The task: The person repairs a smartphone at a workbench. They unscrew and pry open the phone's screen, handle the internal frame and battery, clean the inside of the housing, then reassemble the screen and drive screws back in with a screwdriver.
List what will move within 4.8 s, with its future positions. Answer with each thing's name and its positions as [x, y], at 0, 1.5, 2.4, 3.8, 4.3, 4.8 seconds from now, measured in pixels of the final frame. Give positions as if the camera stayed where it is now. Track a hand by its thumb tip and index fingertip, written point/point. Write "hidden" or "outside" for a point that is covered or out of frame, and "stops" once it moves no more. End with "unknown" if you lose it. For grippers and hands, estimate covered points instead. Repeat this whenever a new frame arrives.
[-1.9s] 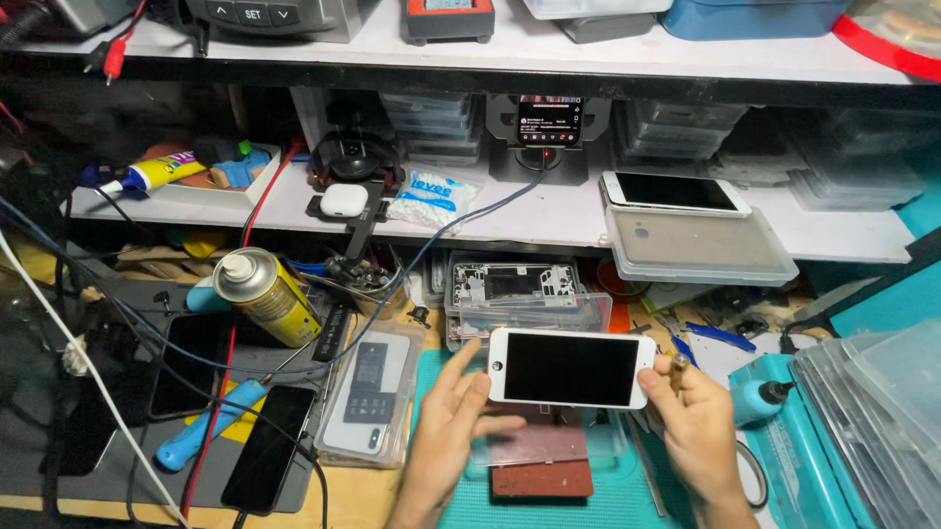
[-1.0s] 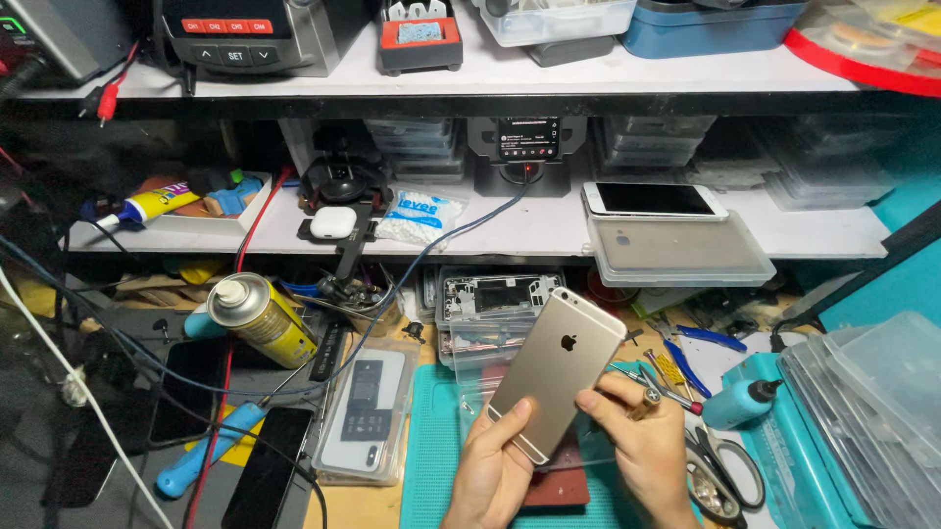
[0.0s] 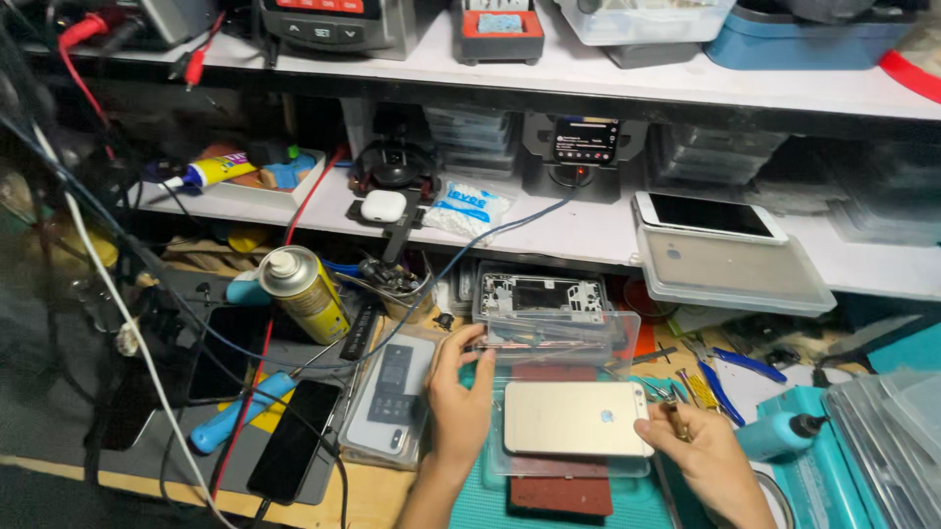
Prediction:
gold iPhone with white front: [575, 419] [577, 429] [491, 424] [373, 404] stops
clear plastic hinged case: [566, 379] [587, 440] [482, 435] [374, 406] stops
clear plastic hinged case for phone parts: [541, 301] [541, 301] [541, 301] [548, 314] [559, 380] [562, 398]
opened phone frame: [541, 295] [541, 295] [541, 295] [548, 306] [568, 418] [563, 441]
black and grey phone back cover: hidden hidden hidden hidden [543, 350] [564, 367]
brass-handled screwdriver: [676, 422] [653, 420] [602, 405] [644, 315] [667, 412] [680, 421]
left hand: [489, 352]/[478, 325] [569, 493]/[561, 442] [491, 490]/[462, 437] [479, 308]/[479, 291] [488, 431]/[490, 416] [505, 430]/[494, 405]
right hand: [641, 427]/[648, 430] [612, 439]/[628, 397] [563, 422]/[573, 390] [619, 320]/[626, 308] [642, 415]/[639, 404] [651, 421]/[659, 411]

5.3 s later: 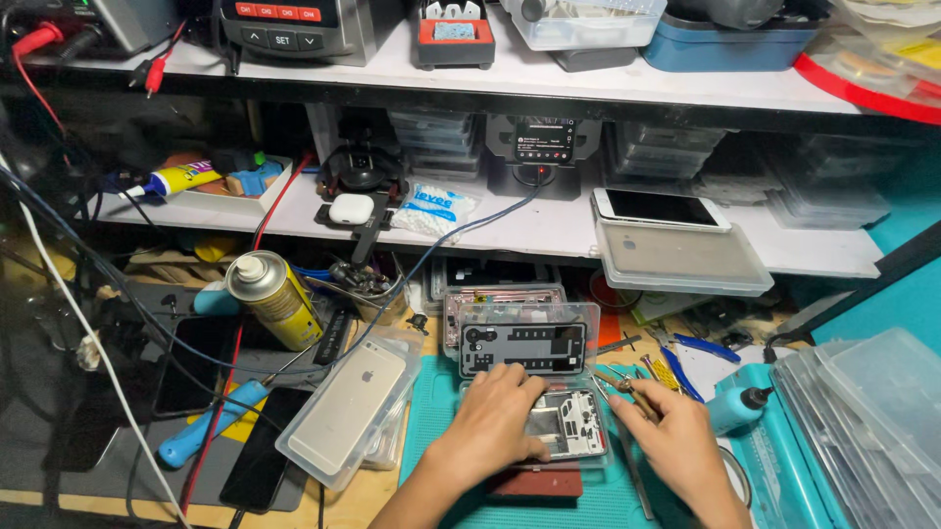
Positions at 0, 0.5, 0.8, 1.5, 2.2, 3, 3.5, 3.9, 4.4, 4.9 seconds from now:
opened phone frame: [547, 425] [557, 416] [536, 368] [516, 365] [536, 382] [469, 383] [505, 392] [507, 396] [514, 411] [518, 420]
brass-handled screwdriver: [643, 403] [628, 386] [642, 367] [624, 358] [613, 353] [587, 396] [610, 393] [621, 380] [626, 381] [626, 389]
phone motherboard: hidden hidden [582, 422] [582, 422] [582, 422] [569, 411] [574, 401] [590, 381] [587, 372] [593, 373]
left hand: [541, 457]/[539, 392] [553, 420]/[547, 402] [521, 353]/[520, 336] [473, 364]/[474, 340] [527, 392]/[533, 361] [466, 366]/[492, 351] [512, 359]/[537, 366] [531, 380]/[534, 345] [534, 405]/[549, 362] [540, 408]/[559, 375]
right hand: [616, 402]/[623, 390] [618, 393]/[598, 388] [634, 379]/[597, 373] [611, 360]/[596, 376] [588, 360]/[579, 353] [577, 444]/[573, 380] [583, 426]/[588, 369] [602, 398]/[591, 353] [600, 375]/[598, 382] [595, 388]/[593, 392]

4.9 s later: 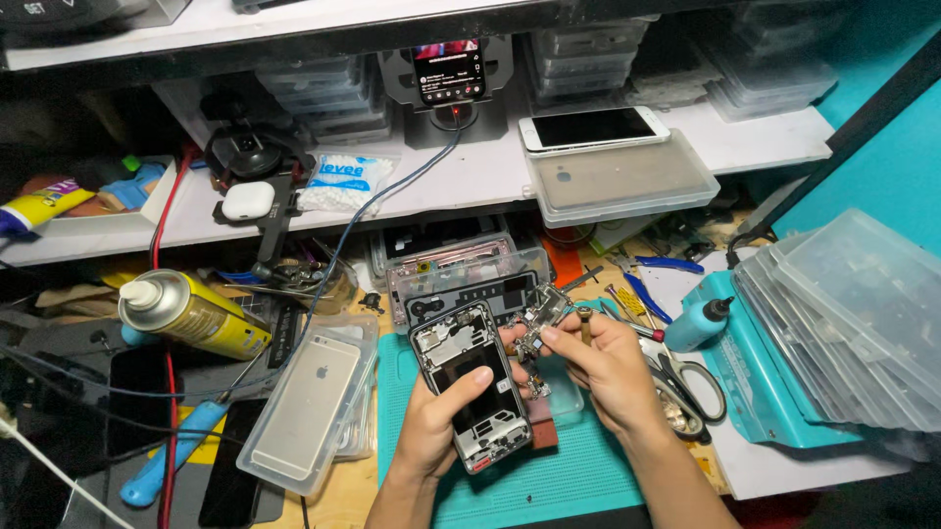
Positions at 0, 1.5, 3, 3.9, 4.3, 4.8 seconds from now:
opened phone frame: [470, 386] [490, 375] [494, 395] [499, 398] [497, 399] [456, 392]
brass-handled screwdriver: [585, 326] [584, 276] [559, 336] [569, 322] [565, 327] [599, 306]
phone motherboard: [540, 322] [508, 284] [486, 331] [495, 335] [494, 338] [434, 329]
left hand: [490, 370]/[511, 329] [494, 342]/[521, 328] [495, 349]/[514, 352] [500, 350]/[509, 340] [495, 350]/[504, 342] [440, 339]/[450, 326]
right hand: [554, 332]/[554, 336] [548, 286]/[549, 279] [522, 334]/[521, 309] [532, 331]/[530, 316] [531, 338]/[531, 334] [570, 305]/[553, 302]

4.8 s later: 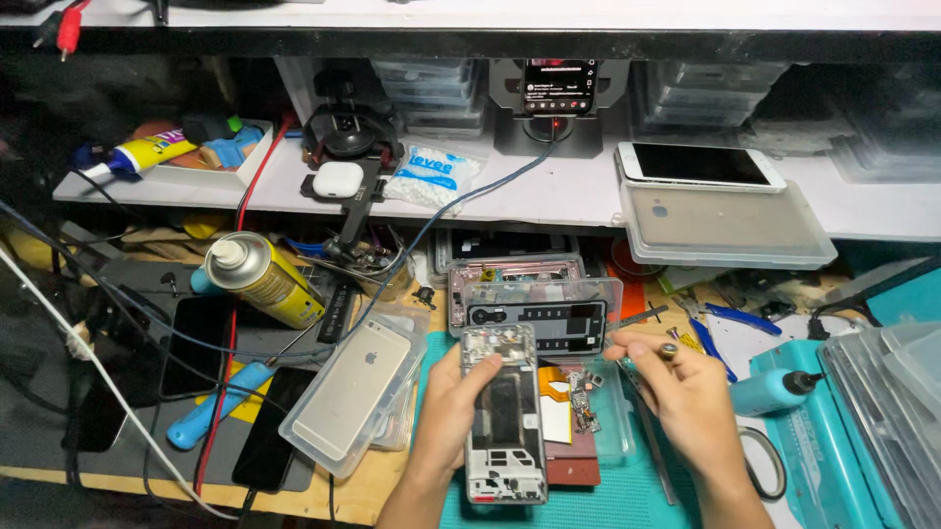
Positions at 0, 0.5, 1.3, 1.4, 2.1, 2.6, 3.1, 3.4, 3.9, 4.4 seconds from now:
opened phone frame: [503, 414] [480, 411] [445, 397] [440, 396] [492, 406] [430, 396] stops
brass-handled screwdriver: [668, 356] [677, 348] [691, 360] [684, 357] [669, 367] [657, 355] [594, 366] [551, 404] [535, 381] [627, 356]
phone motherboard: [497, 348] [468, 347] [430, 335] [426, 333] [487, 344] [417, 333] stops
phone battery with orange flex cable: [553, 406] [553, 406] [553, 406] [553, 406] [553, 406] [553, 406] [553, 406] [507, 404] [507, 382] [579, 357]
left hand: [496, 357]/[508, 345] [468, 359]/[477, 343] [432, 351]/[432, 324] [427, 351]/[427, 323] [486, 366]/[461, 316] [418, 355]/[397, 312] [415, 355]/[396, 316] stops
right hand: [636, 349]/[616, 341] [662, 338]/[620, 354] [663, 364]/[661, 346] [654, 361]/[652, 346] [643, 372]/[646, 371] [635, 357]/[627, 364] [599, 373]/[589, 368] [548, 444]/[533, 380] [553, 398]/[544, 376] [616, 369]/[633, 374]

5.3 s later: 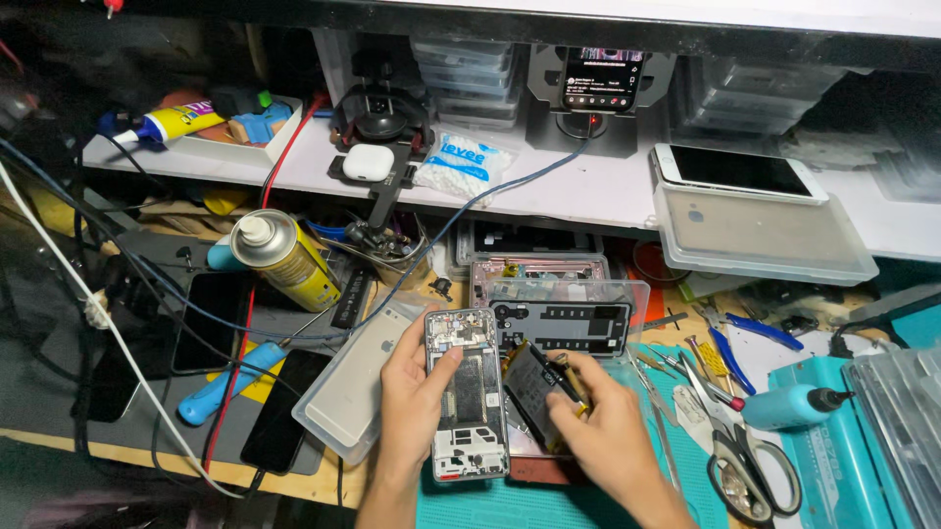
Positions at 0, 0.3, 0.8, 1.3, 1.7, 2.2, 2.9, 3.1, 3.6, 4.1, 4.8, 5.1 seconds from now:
opened phone frame: [466, 395] [449, 393] [444, 398] [439, 404] [434, 408] [445, 422] [419, 427] [411, 426] [411, 425] [461, 412] stops
brass-handled screwdriver: [568, 382] [542, 399] [542, 406] [534, 398] [511, 400] [508, 398] [538, 413] [538, 411] [610, 381] [598, 368] [628, 371] [689, 375]
phone motherboard: [460, 332] [439, 329] [434, 334] [429, 338] [425, 344] [445, 357] [413, 361] [403, 362] [403, 359] [454, 343] [445, 350] [444, 349]
phone battery with orange flex cable: [541, 394] [514, 408] [513, 411] [516, 411] [519, 419] [514, 427] [496, 420] [494, 417] [505, 422] stops
black motherboard cover with flap: [558, 379] [558, 379] [558, 379] [558, 379] [558, 379] [558, 379] [558, 379] [558, 379] [541, 412] [543, 411] [566, 409] [617, 408]
left hand: [458, 350]/[439, 306] [439, 350]/[419, 307] unknown
right hand: [550, 395]/[548, 360] [523, 410]/[525, 358] [516, 417]/[504, 394] [525, 409]/[521, 368] [502, 410]/[509, 368] [466, 437]/[501, 382] [507, 420]/[509, 404] [512, 420]/[515, 409] [581, 379]/[574, 369] [569, 378]/[589, 366] [602, 393]/[614, 386] [655, 385]/[668, 389]

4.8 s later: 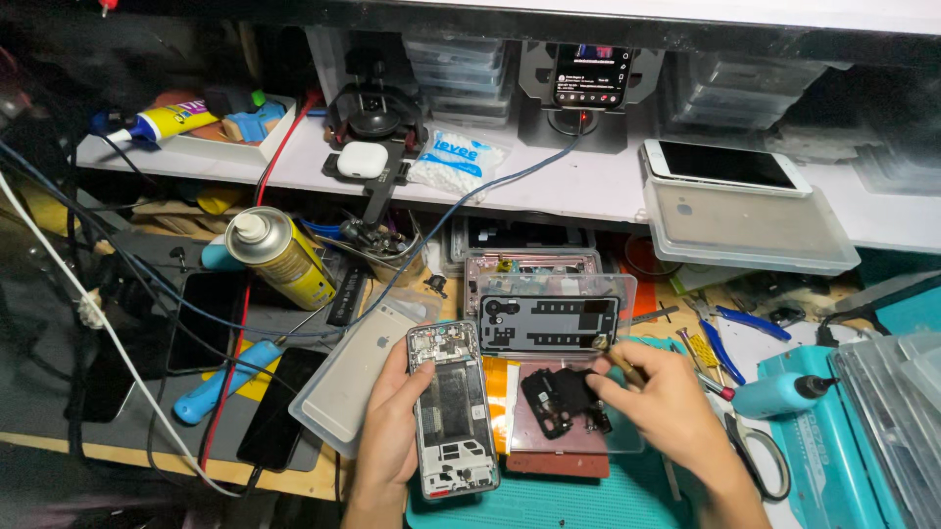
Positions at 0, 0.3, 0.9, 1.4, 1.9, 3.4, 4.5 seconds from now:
opened phone frame: [451, 408] [454, 404] [452, 407] [448, 409] [469, 410] [517, 441] [517, 441]
brass-handled screwdriver: [620, 361] [680, 365] [678, 364] [633, 360] [639, 365] [672, 357] [674, 371]
phone motherboard: [441, 344] [440, 343] [440, 344] [436, 345] [460, 346] hidden hidden
black motherboard cover with flap: [560, 398] [610, 397] [611, 398] [574, 388] [583, 389] [588, 366] [621, 387]
left hand: [429, 364]/[436, 328] [429, 362]/[439, 330] [427, 361]/[438, 329] [425, 364]/[436, 332] [450, 363]/[460, 330] [561, 377]/[541, 318] [592, 386]/[596, 338]
right hand: [595, 384]/[607, 377] [648, 375]/[661, 379] [648, 373]/[660, 369] [603, 366]/[606, 365] [608, 374]/[614, 375] [639, 367]/[640, 355] [635, 381]/[633, 367]

